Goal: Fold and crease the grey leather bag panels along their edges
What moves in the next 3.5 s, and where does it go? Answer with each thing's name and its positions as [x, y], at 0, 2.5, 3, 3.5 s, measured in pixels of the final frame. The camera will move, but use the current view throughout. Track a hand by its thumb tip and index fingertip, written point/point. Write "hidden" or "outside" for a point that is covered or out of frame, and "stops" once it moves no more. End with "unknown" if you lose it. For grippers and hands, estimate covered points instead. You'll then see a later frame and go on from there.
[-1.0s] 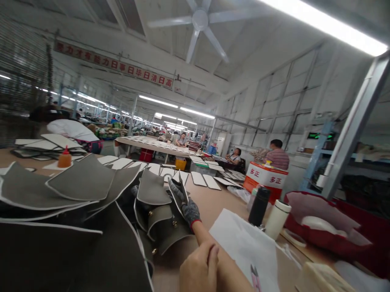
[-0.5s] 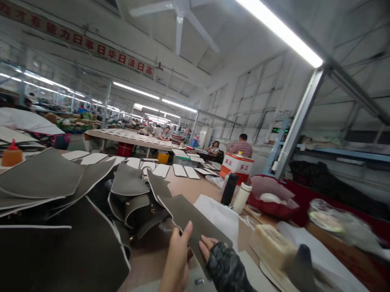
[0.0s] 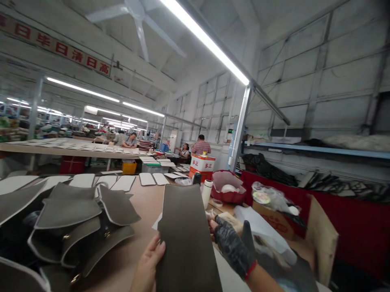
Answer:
grey leather panel: [118, 206] [168, 244] [195, 251] [203, 258]
left hand: [169, 243]/[165, 229] [155, 237]/[156, 232] [185, 245]/[182, 238] [191, 250]/[191, 245]
right hand: [219, 217]/[205, 215] [195, 246]/[189, 233] [211, 235]/[213, 229] [226, 237]/[227, 242]

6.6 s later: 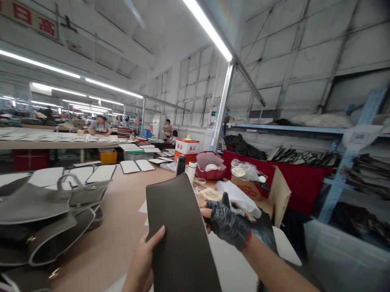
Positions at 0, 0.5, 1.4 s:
grey leather panel: [180, 237] [177, 250] [176, 260]
left hand: [169, 228]/[169, 226] [178, 230]/[173, 242] [176, 234]/[175, 251]
right hand: [202, 210]/[203, 217] [183, 233]/[188, 235] [182, 249]/[179, 231]

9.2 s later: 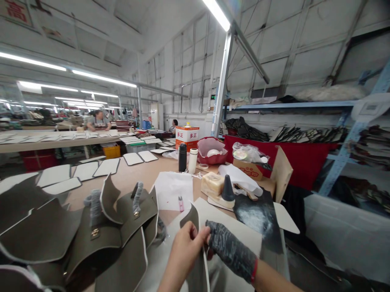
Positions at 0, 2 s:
grey leather panel: [195, 247] [201, 228]
left hand: [203, 225]/[196, 239] [179, 221]/[180, 204]
right hand: [199, 236]/[202, 243] [214, 212]/[216, 218]

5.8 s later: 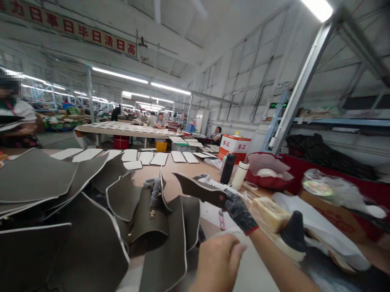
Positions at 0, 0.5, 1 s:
grey leather panel with clasp: [202, 191] [266, 229] [304, 249]
left hand: [240, 246]/[242, 256] [234, 224]/[232, 219] [247, 232]/[242, 226]

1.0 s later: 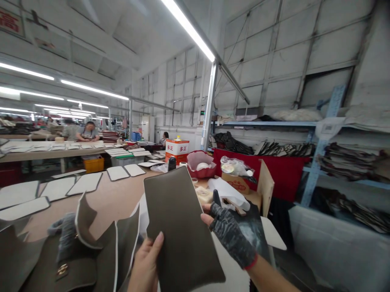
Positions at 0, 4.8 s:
grey leather panel: [105, 260] [152, 273]
left hand: [167, 234]/[167, 229] [145, 241]/[151, 242]

